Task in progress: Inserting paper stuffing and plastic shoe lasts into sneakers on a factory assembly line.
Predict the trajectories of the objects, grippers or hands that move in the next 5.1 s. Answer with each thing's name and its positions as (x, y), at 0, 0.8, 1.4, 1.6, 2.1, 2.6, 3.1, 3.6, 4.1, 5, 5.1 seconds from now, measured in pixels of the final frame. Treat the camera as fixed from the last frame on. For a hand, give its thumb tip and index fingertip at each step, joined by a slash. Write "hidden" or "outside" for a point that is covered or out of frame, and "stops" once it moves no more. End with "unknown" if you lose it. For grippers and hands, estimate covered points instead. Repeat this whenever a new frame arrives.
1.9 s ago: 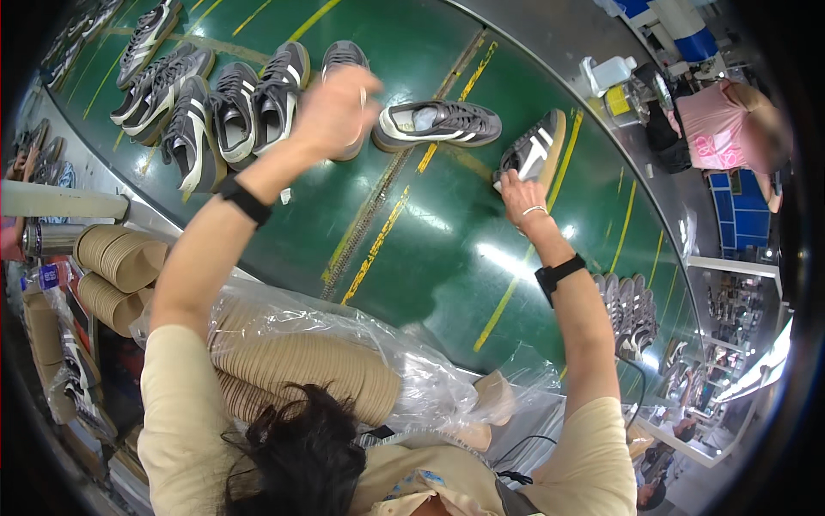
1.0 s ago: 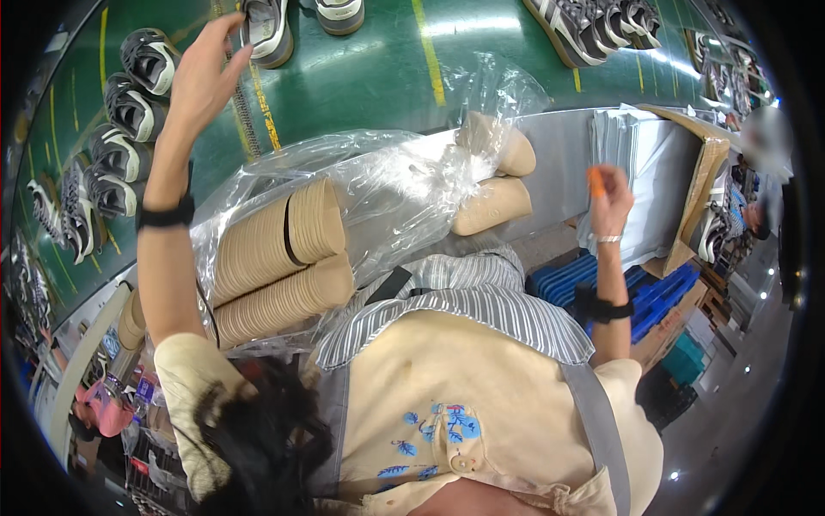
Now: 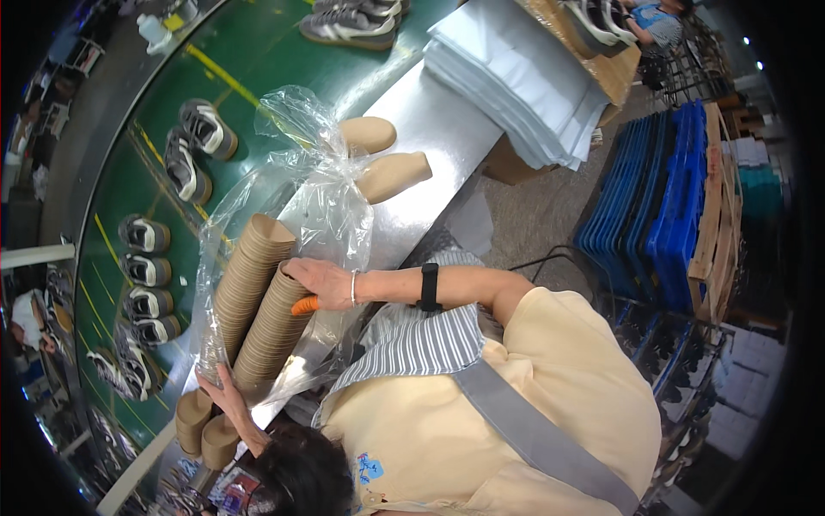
gray sneaker with white stripes: (209, 129) (209, 129) (209, 129) (209, 129) (209, 129) (209, 129) (209, 129) (209, 129) (222, 114) (238, 106) (233, 99)
brown cardboard shoe form: hidden (296, 243) (453, 252) (470, 218) (455, 145) (425, 40) hidden hidden hidden hidden hidden
white tissue paper sheet: hidden hidden hidden hidden (467, 61) (403, 12) (408, 66) (263, 80) (232, 102) hidden hidden
long stack of nested cardboard shoe forms: (271, 335) (302, 309) (277, 334) stops
left hand: (219, 367)/(198, 367) (314, 264)/(283, 223) (456, 258)/(453, 236) (475, 238)/(469, 214) (455, 65)/(431, 33) (397, 42)/(389, 20) (423, 95)/(391, 52) (238, 127)/(239, 117) (220, 101)/(215, 97) (202, 142)/(194, 128) (191, 202)/(183, 192)
right hand: (298, 316)/(280, 272) (308, 247)/(307, 235) (503, 60)/(507, 51) (494, 67)/(491, 57) (436, 39)/outside outside (374, 21)/(398, 9) (289, 90)/(266, 63) (243, 105)/(237, 89) (239, 92)/(230, 75) (236, 84)/(234, 70)

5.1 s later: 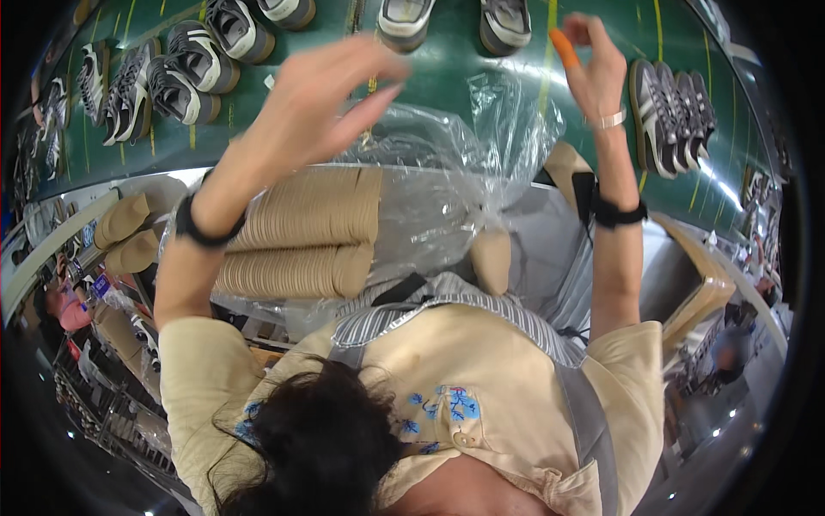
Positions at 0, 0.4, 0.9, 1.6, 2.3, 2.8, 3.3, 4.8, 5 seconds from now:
gray sneaker with white stripes: (286, 9) (286, 9) (286, 9) (286, 9) (286, 9) (286, 9) (286, 9) outside outside
gray sneaker with white stripes: (181, 92) (181, 92) (181, 92) (181, 92) (181, 92) (181, 92) (181, 92) (181, 92) (219, 75)
brown cardboard shoe form: hidden (360, 267) (358, 271) (534, 270) hidden hidden hidden hidden hidden
white tissue paper sheet: hidden hidden hidden (626, 255) (603, 313) (526, 227) outside hidden hidden
long stack of nested cardboard shoe forms: (291, 272) (269, 276) (250, 278) (250, 274) stops
left hand: (380, 99)/(387, 81) (361, 286)/(365, 250) (345, 287)/(345, 230) (526, 284)/(544, 258) (611, 365)/(627, 339) (507, 205)/(535, 166) (325, 11)/outside (215, 90)/(181, 82) (235, 96)/(207, 85)
right hand: (554, 39)/(571, 28) (371, 289)/(374, 268) (371, 288)/(378, 283) (640, 264)/(643, 256) (666, 333)/(737, 337) (495, 268)/(553, 259) (384, 30)/outside outside outside

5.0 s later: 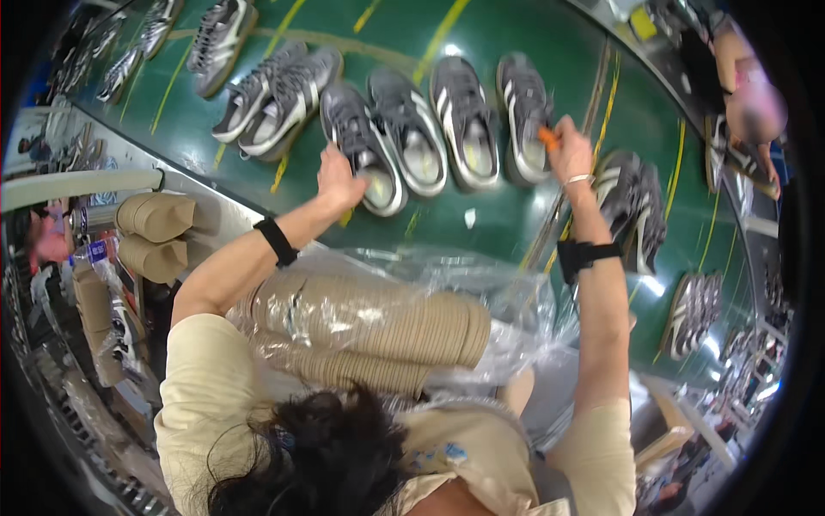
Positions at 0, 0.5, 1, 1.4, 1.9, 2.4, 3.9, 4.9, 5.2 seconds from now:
gray sneaker with white stripes: (526, 116) (582, 166) stops
gray sneaker with white stripes: (464, 123) (464, 123) (464, 123) (464, 123) (464, 123) (464, 123) (464, 123) (548, 148) (547, 151)
gray sneaker with white stripes: (362, 147) (421, 123) (459, 127) stops
brown cardboard shoe form: (613, 334) (613, 334) (613, 334) (613, 334) (589, 330) (530, 392) stops
brown cardboard shoe form: hidden hidden (480, 338) (477, 454) (473, 452) (548, 440) hidden hidden hidden
white tissue paper sheet: hidden hidden hidden hidden hidden (600, 410) (559, 431) (557, 167) (556, 172)
left hand: (366, 177)/(335, 143) (407, 117)/(396, 75) (440, 354)/(481, 321) (489, 452)/(493, 440) (469, 461)/(480, 442) (533, 452)/(556, 428) (568, 435)/(597, 399) (560, 147)/(576, 124) (565, 152)/(582, 128)
right hand: (542, 134)/(559, 132) (554, 280)/(562, 277) (494, 352)/(495, 350) (579, 390)/(594, 387) (568, 349)/(603, 340) (605, 416)/(613, 410) (569, 429)/(615, 424) (542, 159)/(571, 150) (548, 174)/(570, 156)

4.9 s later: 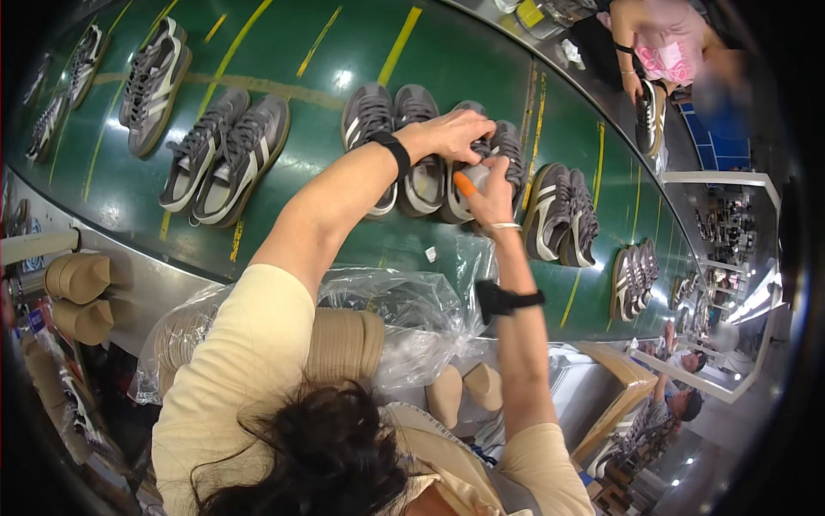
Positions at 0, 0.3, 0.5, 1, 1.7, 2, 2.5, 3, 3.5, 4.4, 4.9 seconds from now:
gray sneaker with white stripes: (464, 161) (463, 164) (465, 166) (524, 180) stops
long stack of nested cardboard shoe forms: (259, 408) (259, 408) (259, 408) (259, 408) (259, 408) (259, 408) (259, 408) (259, 408) (259, 408) (247, 356) (216, 368)
left hand: (476, 159)/(490, 137) (481, 163)/(496, 140) (481, 167)/(501, 143) (412, 282)/(399, 49) unknown
right hand: (460, 173)/(487, 161) (467, 186)/(485, 167) (486, 171)/(496, 154) (577, 251)/(633, 210) unknown

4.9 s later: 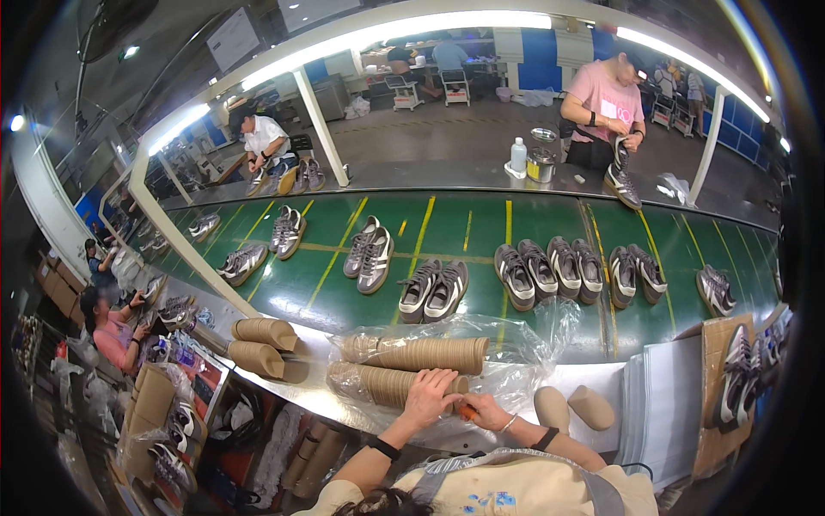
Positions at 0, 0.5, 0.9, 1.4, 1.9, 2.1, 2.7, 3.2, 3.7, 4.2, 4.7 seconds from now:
brown cardboard shoe form: (456, 391) (468, 385) (517, 424) (620, 345) hidden hidden hidden hidden hidden hidden hidden
white tissue paper sheet: hidden hidden hidden (644, 369) (613, 327) (604, 308) (578, 324) (571, 290) (577, 279) hidden hidden
left hand: (460, 395)/(454, 373) (464, 400)/(459, 361) (506, 429)/(520, 414) (613, 371)/(614, 345) (598, 436)/(616, 417) (587, 319)/(605, 314) (570, 333)/(579, 322) (564, 296)/(566, 286) (555, 270)/(554, 257) (548, 264)/(549, 260) (517, 275)/(520, 260)
right hand: (465, 411)/(465, 408) (486, 403)/(492, 403) (639, 386)/(653, 368) (652, 355)/(658, 338) (610, 294)/(649, 263) (622, 299)/(664, 282) (580, 287)/(597, 277) (575, 317)/(588, 290) (584, 287)/(589, 277) (556, 285)/(564, 272) (534, 288)/(548, 283)

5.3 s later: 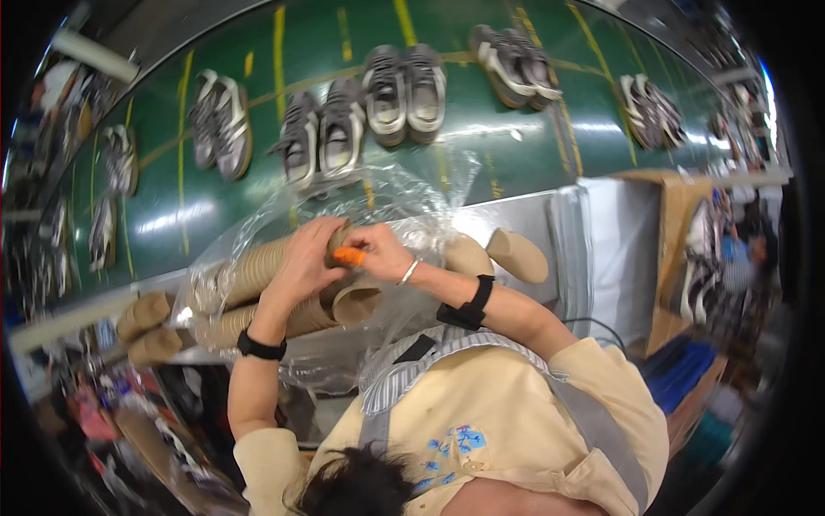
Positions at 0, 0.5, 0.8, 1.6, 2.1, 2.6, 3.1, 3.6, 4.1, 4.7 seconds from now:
gray sneaker with white stripes: (385, 94) (385, 94) (385, 94) (385, 94) (385, 94) (385, 94) (385, 94) (385, 94) (385, 94) (408, 78)
brown cardboard shoe form: (339, 245) (423, 290) (533, 282) (611, 214) (590, 179) (590, 181) hidden hidden hidden hidden
white tissue paper sheet: hidden hidden hidden (596, 260) (603, 249) (600, 253) (598, 242) (582, 184) (552, 154) (440, 131)
left hand: (343, 271)/(341, 224) (416, 290)/(421, 275) (526, 284)/(532, 271) (599, 223)/(602, 211) (588, 197)/(581, 186) (591, 202)/(582, 190) (593, 236)/(596, 205) (584, 240)/(597, 226) (538, 204)/(545, 163) (409, 99)/(411, 74)
right hand: (342, 255)/(345, 253) (544, 249)/(552, 249) (611, 268)/(626, 280) (599, 255)/(609, 243) (589, 253)/(598, 241) (593, 249)/(599, 247) (607, 222)/(621, 200) (578, 166)/(672, 149) (542, 153)/(566, 165) (458, 136)/(461, 122)

